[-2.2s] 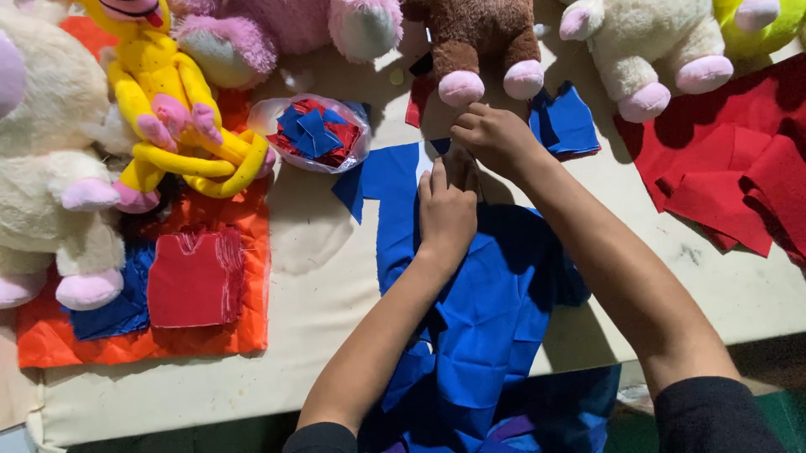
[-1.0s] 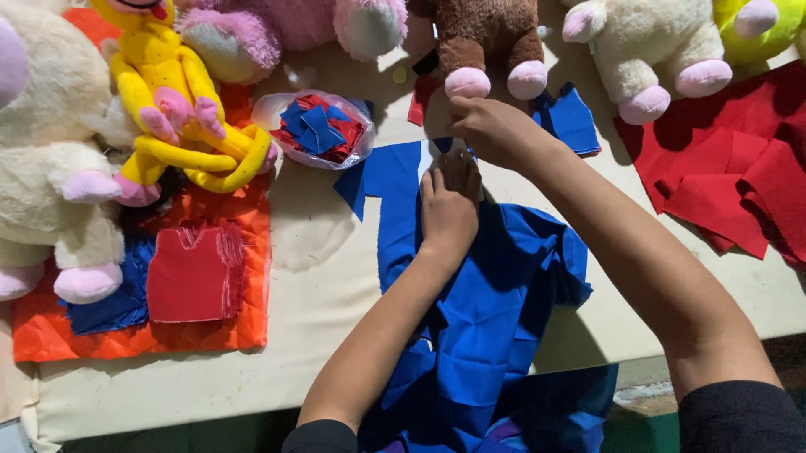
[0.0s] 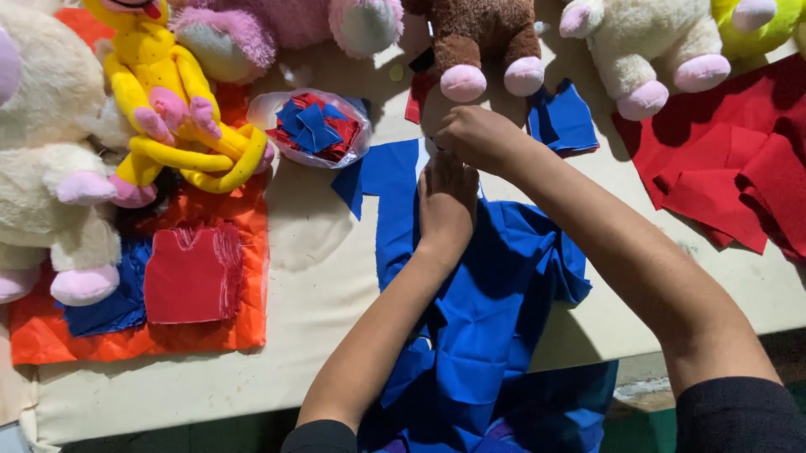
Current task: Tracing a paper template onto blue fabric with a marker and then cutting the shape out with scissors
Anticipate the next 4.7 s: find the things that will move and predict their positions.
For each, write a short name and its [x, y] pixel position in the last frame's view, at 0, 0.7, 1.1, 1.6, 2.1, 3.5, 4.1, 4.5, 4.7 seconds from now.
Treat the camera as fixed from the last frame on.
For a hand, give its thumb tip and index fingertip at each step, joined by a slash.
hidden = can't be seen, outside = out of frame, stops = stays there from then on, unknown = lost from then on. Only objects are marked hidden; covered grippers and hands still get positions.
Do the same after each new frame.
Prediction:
yellow-green marking chalk: hidden hidden hidden [444, 119] [441, 144] [484, 197] hidden hidden hidden
left hand: [470, 196]/[471, 177] [461, 206]/[459, 175] [461, 195]/[435, 151] [453, 197]/[438, 177] [460, 201]/[441, 180] [461, 169]/[457, 171] [452, 177]/[456, 173] [451, 175]/[457, 176] [443, 175]/[456, 172]
right hand: [447, 141]/[459, 151] [448, 135]/[452, 138] [447, 135]/[448, 138] [449, 118]/[445, 109] [448, 139]/[441, 133] [490, 192]/[486, 190] [472, 194]/[471, 194] [453, 197]/[452, 200] [445, 199]/[447, 205]

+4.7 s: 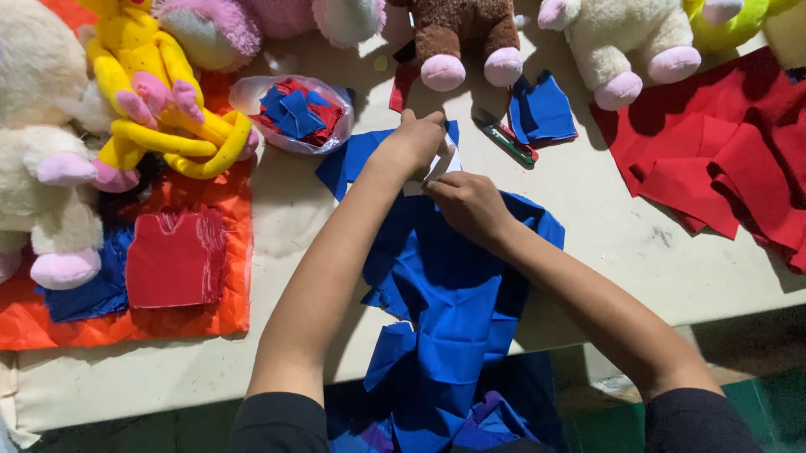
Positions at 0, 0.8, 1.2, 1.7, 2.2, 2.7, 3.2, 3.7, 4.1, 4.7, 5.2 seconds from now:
yellow-green marking chalk: hidden [439, 190] [469, 185] [493, 141] [497, 143] [483, 159] [465, 169] [469, 178] [468, 174] [490, 144] [453, 124]
left hand: [427, 165]/[439, 161] [427, 164]/[439, 161] [437, 160]/[436, 157] [448, 184]/[438, 159] [451, 181]/[450, 163] [453, 176]/[450, 153] [457, 177]/[451, 152] [465, 177]/[445, 146] [467, 180]/[452, 149] [451, 167]/[450, 163] [452, 180]/[449, 150]
right hand: [426, 186]/[429, 192] [445, 183]/[444, 187] [474, 178]/[477, 183] [493, 138]/[496, 135] [502, 139]/[504, 137] [483, 159]/[484, 150] [469, 161]/[464, 154] [475, 169]/[469, 162] [472, 167]/[468, 161] [497, 141]/[495, 134] [456, 119]/[455, 115]

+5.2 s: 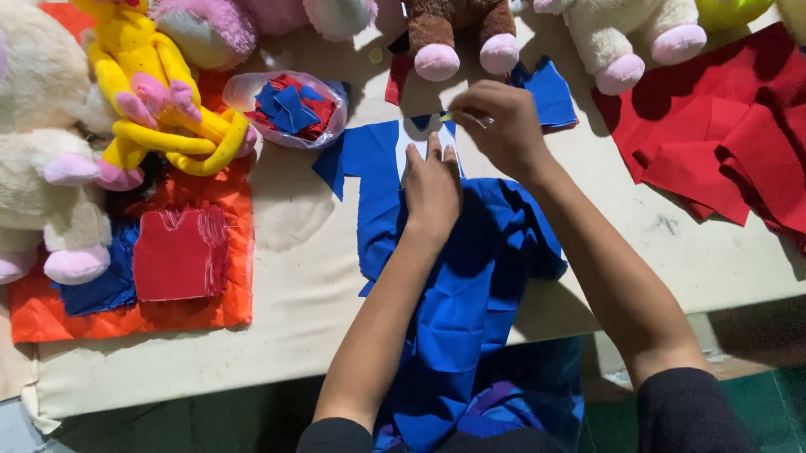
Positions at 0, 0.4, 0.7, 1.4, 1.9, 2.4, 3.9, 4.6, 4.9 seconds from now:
white paper template: [423, 148] [423, 148] [423, 148] [423, 148] [423, 148] [423, 148] [423, 148] [419, 136] [405, 142]
yellow-green marking chalk: [447, 118] hidden hidden hidden hidden hidden hidden [472, 118] [474, 118]
left hand: [450, 174]/[447, 144] [442, 173]/[440, 182] [445, 178]/[441, 185] [445, 179]/[442, 185] [446, 179]/[442, 184] [447, 180]/[443, 186] [444, 190]/[444, 192] [451, 181]/[447, 152] [426, 172]/[420, 158]
right hand: [449, 113]/[449, 109] [398, 174]/[390, 180] [401, 173]/[397, 177] [407, 175]/[404, 180] [399, 168]/[397, 175] [399, 163]/[396, 170] [403, 110]/[407, 120] [476, 127]/[476, 117] [480, 128]/[479, 116]

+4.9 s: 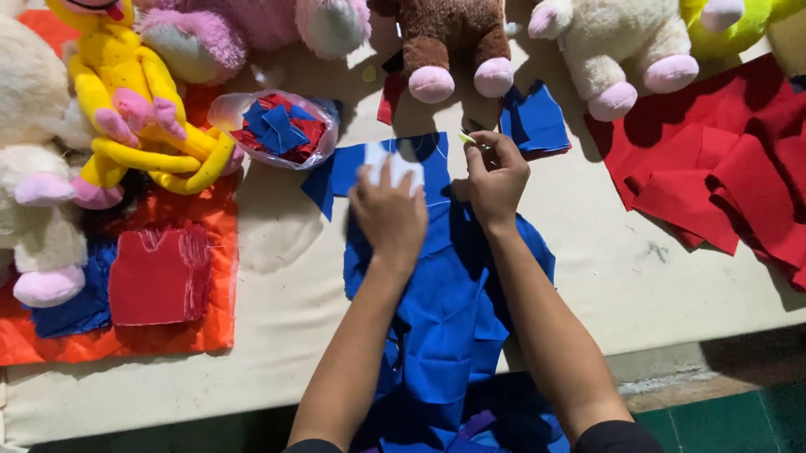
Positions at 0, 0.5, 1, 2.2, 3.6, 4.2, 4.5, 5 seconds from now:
large blue fabric: [441, 283] [441, 283] [441, 283] [431, 288] [416, 274] [417, 281] stops
white paper template: [393, 170] [367, 155] [518, 133] [578, 178] stops
yellow-green marking chalk: [466, 138] [452, 143] [531, 131] [586, 170] stops
small green-handled scissors: [481, 152] [481, 152] [481, 152] [470, 159] [433, 165] [429, 169] stops
left hand: [417, 189]/[411, 176] [366, 166]/[332, 126] [423, 164]/[421, 143] [438, 168]/[411, 135] [409, 154]/[421, 136] [413, 164]/[418, 129] stops
right hand: [472, 148]/[471, 136] [455, 149]/[457, 136] [533, 130]/[551, 109] [483, 166]/[483, 158] [452, 161]/[437, 183] [444, 168]/[426, 180] stops

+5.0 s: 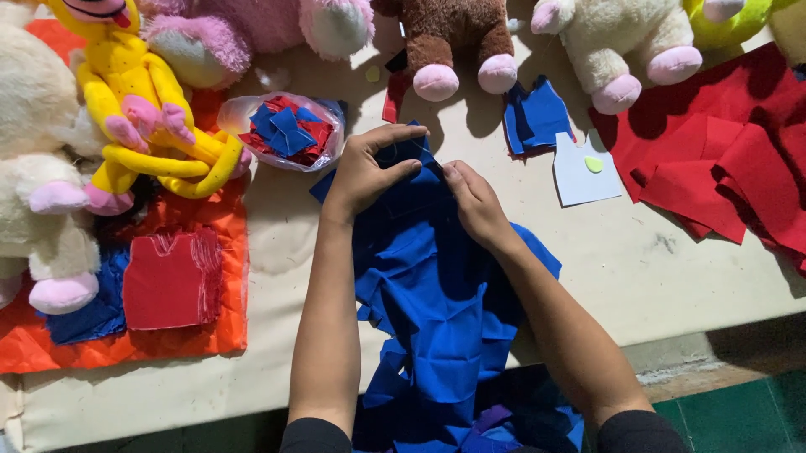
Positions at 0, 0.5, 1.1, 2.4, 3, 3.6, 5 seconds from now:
left hand: [421, 164]/[425, 128] [423, 163]/[426, 127] [421, 165]/[424, 126] [432, 174]/[439, 137] [430, 178]/[437, 139] [423, 181]/[428, 152] [421, 176]/[420, 142]

